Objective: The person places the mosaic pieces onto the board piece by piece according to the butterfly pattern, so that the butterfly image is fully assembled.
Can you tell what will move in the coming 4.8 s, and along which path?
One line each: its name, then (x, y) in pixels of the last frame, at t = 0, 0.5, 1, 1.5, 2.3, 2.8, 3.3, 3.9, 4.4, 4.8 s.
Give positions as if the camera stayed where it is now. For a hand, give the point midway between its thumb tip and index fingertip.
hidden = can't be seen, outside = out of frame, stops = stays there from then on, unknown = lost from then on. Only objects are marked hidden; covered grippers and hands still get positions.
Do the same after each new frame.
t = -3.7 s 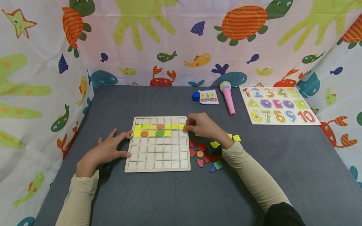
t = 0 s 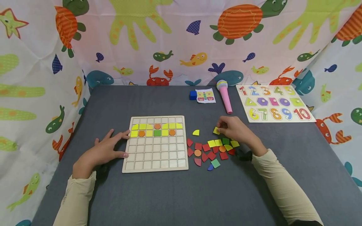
yellow square tile: (217, 131) (196, 129) (181, 130) stops
yellow quarter-circle tile: (196, 132) (196, 132) (196, 132) (196, 132) (196, 132) (196, 133) (196, 130) (175, 126) (149, 134) (136, 139)
right hand: (219, 129) (197, 128) (182, 129) (181, 131) (195, 130) (199, 132) (197, 131) (175, 126) (148, 131) (138, 137)

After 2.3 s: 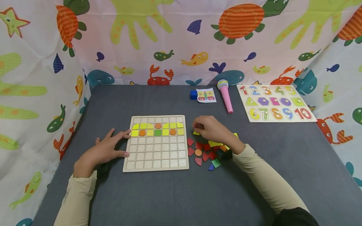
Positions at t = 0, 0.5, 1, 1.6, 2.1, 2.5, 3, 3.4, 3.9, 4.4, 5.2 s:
yellow quarter-circle tile: (196, 133) (196, 132) (196, 130) (175, 125) (149, 133) (136, 139) stops
right hand: (195, 130) (199, 132) (198, 130) (176, 126) (149, 131) (139, 137) (137, 137) (136, 137) (142, 136) (159, 134) (191, 132)

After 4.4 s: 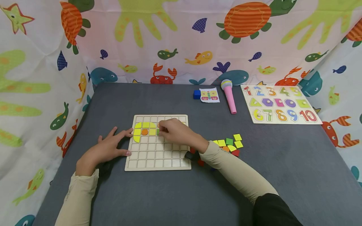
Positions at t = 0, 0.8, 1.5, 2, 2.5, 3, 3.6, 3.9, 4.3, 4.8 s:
yellow square tile: hidden hidden (215, 144) (215, 142) (202, 139) (179, 135) (154, 137) (145, 138) stops
right hand: (162, 134) (194, 133) (214, 141) (217, 141) (203, 137) (180, 134) (157, 135) (149, 135) stops

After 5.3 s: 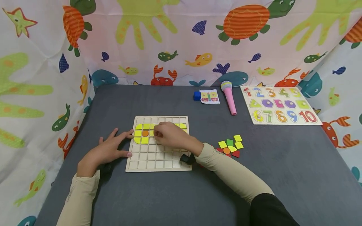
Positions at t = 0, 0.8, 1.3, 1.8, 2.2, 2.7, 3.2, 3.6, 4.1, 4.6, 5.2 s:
yellow square tile: (222, 144) (222, 144) (222, 144) (222, 144) (223, 144) (214, 141) (188, 140) (170, 137) (155, 137) (152, 140) (152, 140)
right hand: (158, 137) (201, 130) (219, 137) (223, 142) (224, 143) (216, 139) (190, 138) (173, 135) (158, 135) (155, 137) (155, 139)

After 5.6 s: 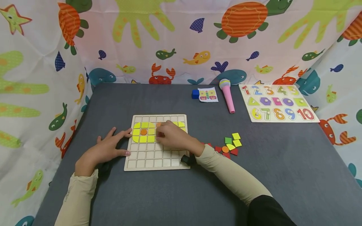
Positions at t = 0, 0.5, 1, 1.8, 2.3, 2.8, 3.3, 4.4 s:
green square tile: (228, 141) (228, 141) (228, 141) (228, 141) (227, 140) (213, 135) (187, 135) (158, 138)
right hand: (160, 139) (180, 136) (200, 134) (226, 135) (228, 140) (214, 135) (188, 134) (160, 136)

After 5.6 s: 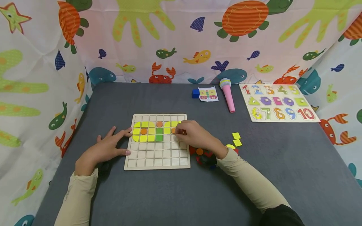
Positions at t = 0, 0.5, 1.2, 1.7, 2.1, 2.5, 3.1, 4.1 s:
yellow square tile: (236, 136) (236, 136) (236, 136) (236, 136) (236, 136) (236, 135) (237, 136) (194, 134)
right hand: (177, 136) (200, 136) (231, 134) (234, 141) (232, 147) (233, 143) (238, 135) (197, 134)

